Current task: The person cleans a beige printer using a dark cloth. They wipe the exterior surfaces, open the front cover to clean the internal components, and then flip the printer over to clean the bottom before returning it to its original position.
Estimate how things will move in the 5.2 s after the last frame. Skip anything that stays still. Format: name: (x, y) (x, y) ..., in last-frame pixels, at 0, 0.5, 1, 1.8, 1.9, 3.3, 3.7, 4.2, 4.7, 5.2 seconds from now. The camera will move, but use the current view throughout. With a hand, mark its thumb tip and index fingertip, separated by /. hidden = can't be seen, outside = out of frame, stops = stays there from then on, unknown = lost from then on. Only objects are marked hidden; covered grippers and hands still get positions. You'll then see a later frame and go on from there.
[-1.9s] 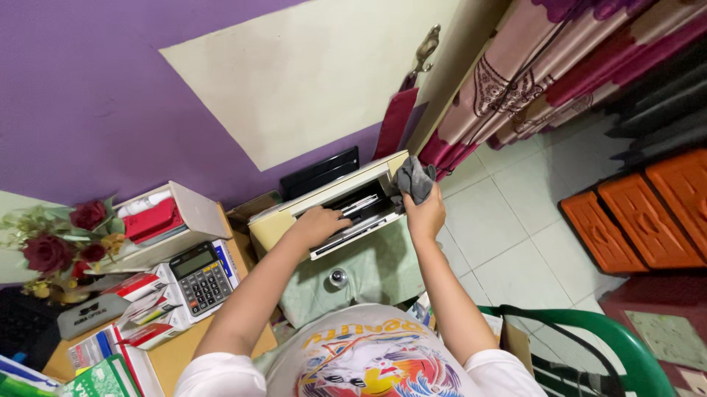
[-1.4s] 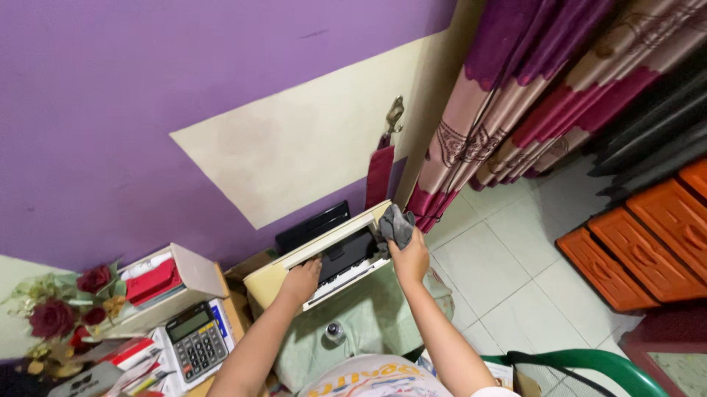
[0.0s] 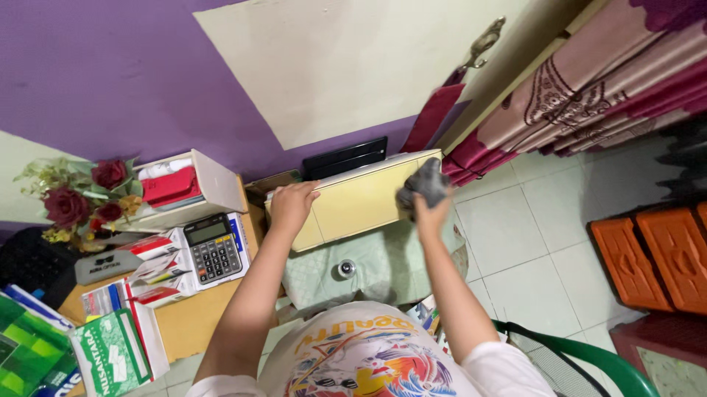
beige printer: (356, 201) (357, 198) (359, 196) (356, 200) (358, 195) (361, 178) (364, 187) (363, 192) (360, 203) (356, 203)
dark grey cloth: (423, 185) (379, 211) (414, 233) (371, 272) stops
left hand: (318, 194)/(317, 183) (313, 190)/(319, 183) (312, 230)/(315, 208) (289, 217)/(266, 204) (284, 208)/(265, 200) (272, 191)/(285, 188) (287, 182)/(299, 183) (273, 184)/(299, 187) (278, 199)/(303, 201) (285, 216)/(295, 216)
right hand: (414, 192)/(445, 175) (386, 236)/(371, 216) (412, 231)/(428, 218) (423, 156)/(424, 134) (422, 151)/(419, 135) (434, 144)/(421, 149) (434, 174)/(423, 176) (444, 159)/(420, 175) (433, 165)/(413, 184) (388, 231)/(397, 207)

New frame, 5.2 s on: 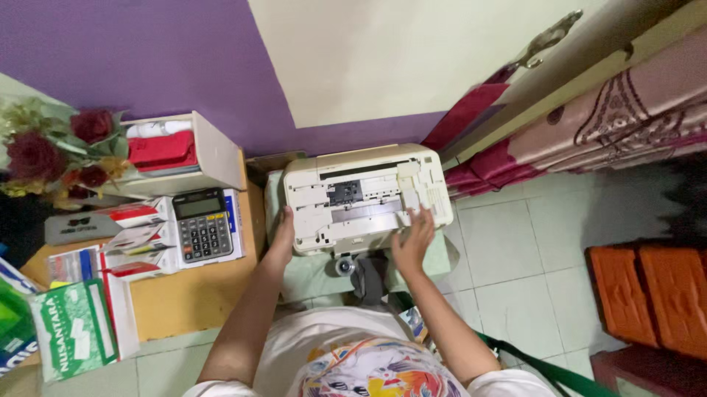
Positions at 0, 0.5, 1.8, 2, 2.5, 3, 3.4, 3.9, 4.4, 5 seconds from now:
small spray bottle with black top: (345, 266) (346, 263) (354, 288) (379, 281) (405, 272) (410, 260) (449, 268) (399, 300) (403, 297) (331, 287)
left hand: (287, 203)/(297, 203) (289, 257)/(291, 247) (276, 292)/(282, 284) (290, 279)/(295, 269) (306, 264)/(310, 248) (322, 219)/(323, 198) (309, 230)/(313, 197) (307, 251)/(312, 222) (293, 271)/(300, 246) (237, 301)/(241, 283)
right hand: (396, 234)/(410, 210) (338, 261)/(362, 239) (341, 268)/(360, 248) (371, 255)/(389, 242) (399, 250)/(421, 232) (404, 234)/(422, 221) (457, 242)/(481, 238) (399, 277)/(420, 265) (407, 276)/(429, 274) (319, 269)/(333, 254)

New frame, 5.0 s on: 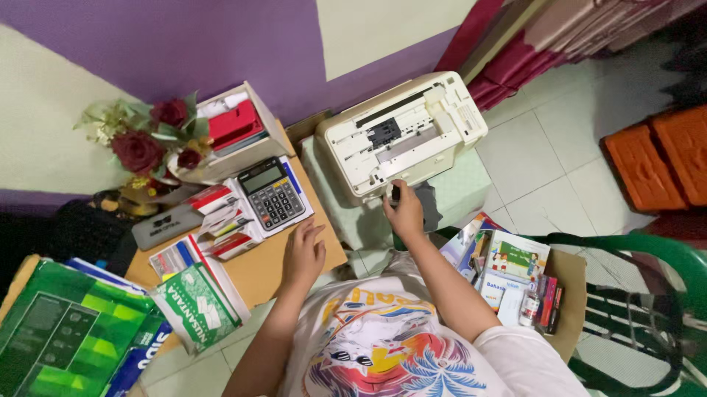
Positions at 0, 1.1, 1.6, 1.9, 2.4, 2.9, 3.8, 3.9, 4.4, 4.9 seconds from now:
dark grey cloth: (426, 206) (415, 200) (426, 187) (358, 160) (362, 169) (424, 141) (387, 155) (396, 153) (435, 138) (471, 114)
small spray bottle with black top: (397, 215) (308, 231) stops
left hand: (322, 244)/(321, 227) (358, 243)/(359, 238) (370, 213)/(364, 198) (358, 195)/(351, 181) (355, 198)/(350, 185) (357, 155)/(345, 137) (359, 149)/(347, 128) (358, 150)/(347, 129) (359, 150)/(346, 130) (404, 146)/(383, 127)
right hand: (384, 200)/(393, 182) (411, 214)/(414, 190) (429, 192)/(431, 177) (365, 182)/(358, 161) (358, 184)/(358, 171) (423, 141)/(431, 130) (382, 164)/(386, 151) (390, 177)/(390, 155) (430, 158)/(435, 140) (462, 133)/(466, 110)

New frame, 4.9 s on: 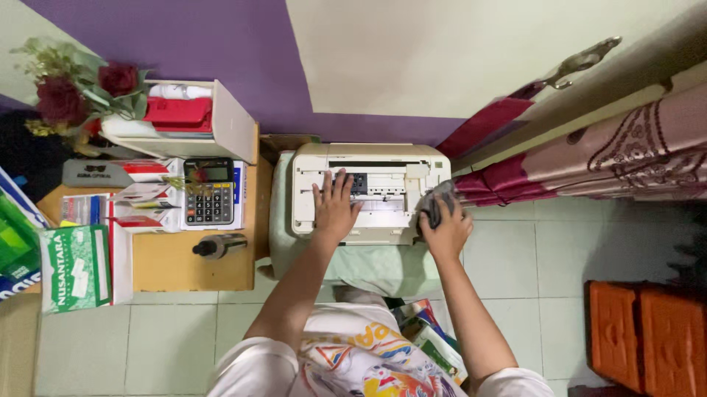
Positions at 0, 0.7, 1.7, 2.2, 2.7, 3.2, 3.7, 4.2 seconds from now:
dark grey cloth: (436, 203) (433, 211) (398, 237) (382, 238) (370, 244) (345, 244) (355, 238) (346, 245)
left hand: (361, 203)/(349, 177) (370, 208)/(362, 182) (356, 212)/(361, 186) (354, 214)/(359, 186) (353, 214)/(358, 186) (354, 212)/(359, 184) (354, 212)/(359, 186) (302, 208)/(293, 188)
right hand: (422, 217)/(434, 197) (420, 233)/(427, 209) (413, 240)/(427, 248) (396, 238)/(413, 247) (383, 241)/(400, 248) (357, 241)/(373, 245) (344, 242)/(361, 237) (332, 256)/(346, 248)

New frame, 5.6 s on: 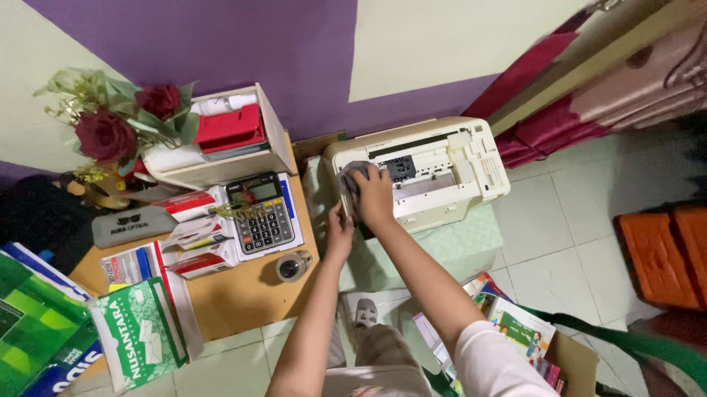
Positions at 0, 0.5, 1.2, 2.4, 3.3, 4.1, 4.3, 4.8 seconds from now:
dark grey cloth: (356, 176) (388, 161) (442, 142) (465, 135) (493, 178) (467, 217) (468, 178) (397, 205)
left hand: (349, 218)/(339, 202) (350, 205)/(335, 182) (363, 177)/(355, 156) (425, 167)/(416, 142) (465, 187)/(461, 162) (458, 190)/(460, 172) (403, 204)/(399, 184) (370, 211)/(358, 190)
right hand: (357, 194)/(349, 173) (393, 180)/(385, 164) (434, 154)/(436, 135) (454, 152)/(460, 126) (492, 167)/(502, 156) (475, 210)/(493, 207) (455, 202)/(464, 185) (396, 211)/(399, 197)

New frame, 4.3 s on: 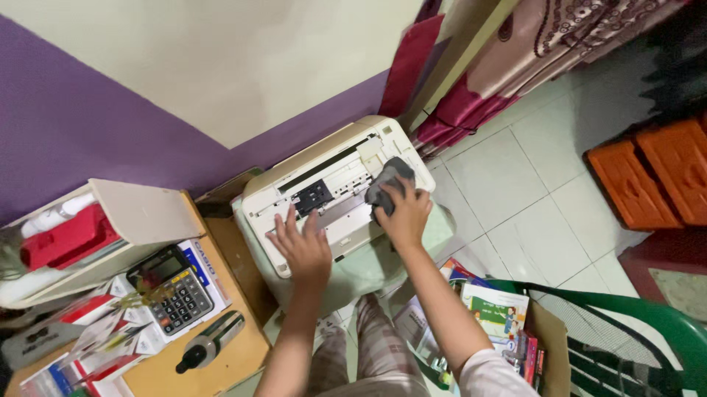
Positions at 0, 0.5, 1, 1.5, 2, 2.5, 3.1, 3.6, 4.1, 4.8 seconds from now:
dark grey cloth: (389, 183) (321, 232) (324, 237) (306, 228) (332, 230) (321, 248) (270, 229) (249, 193) (257, 199) (303, 176)
left hand: (323, 232)/(313, 213) (295, 245)/(276, 228) (293, 247)/(270, 230) (285, 252)/(269, 232) (280, 256)/(266, 233) (283, 258)/(264, 236) (271, 256)/(269, 243) (254, 264)/(270, 247) (254, 262)/(267, 246) (305, 218)/(289, 194)
right hand: (382, 211)/(386, 192) (321, 238)/(323, 221) (323, 235)/(325, 219) (310, 241)/(303, 223) (348, 251)/(331, 241) (321, 243)/(310, 225) (280, 249)/(266, 224) (241, 218)/(235, 202) (250, 216)/(242, 203) (294, 206)/(285, 191)

